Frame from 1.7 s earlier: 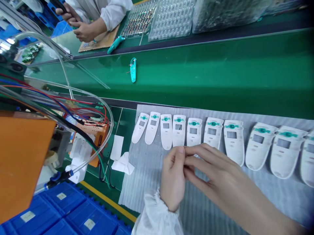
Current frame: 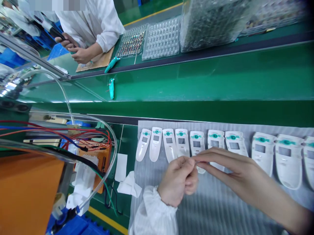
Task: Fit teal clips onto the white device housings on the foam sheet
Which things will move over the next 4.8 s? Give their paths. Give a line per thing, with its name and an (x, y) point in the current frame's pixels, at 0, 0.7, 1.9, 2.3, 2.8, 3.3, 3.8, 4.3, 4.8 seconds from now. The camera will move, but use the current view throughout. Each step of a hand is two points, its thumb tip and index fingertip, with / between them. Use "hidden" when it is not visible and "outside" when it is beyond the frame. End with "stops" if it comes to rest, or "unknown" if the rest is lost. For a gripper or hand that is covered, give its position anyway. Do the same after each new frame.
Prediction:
white device housing with teal clip: (170, 145) (170, 145) (170, 145) (170, 145) (170, 145) (170, 145) (170, 146) (171, 150) (213, 175)
left hand: (197, 156)/(192, 169) (185, 161)/(184, 148) (185, 162)/(183, 148) (173, 145)/(184, 146) (172, 143)/(186, 148) (179, 145)/(184, 165) (166, 152)/(164, 151) (164, 156)/(165, 158) (196, 179)/(203, 184)
right hand: (202, 164)/(192, 161) (182, 130)/(182, 131) (188, 132)/(184, 130) (182, 164)/(177, 158) (181, 165)/(179, 168) (185, 161)/(182, 162) (189, 150)/(188, 151) (194, 151)/(192, 152) (219, 153)/(218, 152)

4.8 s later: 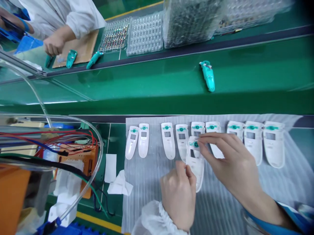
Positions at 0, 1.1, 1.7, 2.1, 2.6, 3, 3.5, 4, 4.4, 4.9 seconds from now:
white device housing with teal clip: (196, 163) (203, 167) (204, 167) (203, 166) (188, 158) (156, 143) stops
left hand: (181, 169)/(188, 172) (187, 173)/(195, 178) (188, 173)/(196, 180) (187, 172)/(196, 178) (176, 164)/(181, 169) (149, 148)/(152, 150) (151, 140)/(165, 143) (160, 140)/(175, 142) (172, 149)/(177, 163) (175, 145)/(181, 156)
right hand: (199, 143)/(198, 142) (205, 142)/(206, 144) (207, 141)/(207, 142) (207, 139)/(212, 138) (207, 138)/(210, 128) (209, 143)/(205, 135) (185, 155)/(180, 149) (170, 164)/(167, 165) (178, 157)/(175, 155) (181, 153)/(176, 149)

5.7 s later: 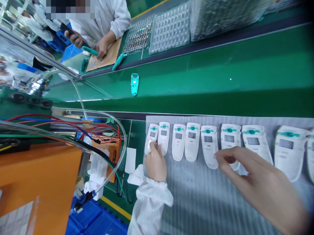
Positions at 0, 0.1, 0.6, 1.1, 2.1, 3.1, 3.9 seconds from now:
white device housing with teal clip: (163, 138) (164, 138) (178, 145) (223, 164) (232, 171) (167, 140) (167, 140)
left hand: (157, 147)/(156, 145) (159, 147)/(157, 145) (173, 155)/(174, 159) (211, 174)/(214, 181) (215, 184)/(221, 192) (160, 144)/(172, 146) (183, 147)/(193, 156)
right hand: (221, 159)/(221, 162) (218, 159)/(218, 162) (225, 154)/(220, 149) (233, 138)/(229, 139) (234, 139)/(234, 133) (226, 155)/(219, 147) (208, 169)/(202, 166)

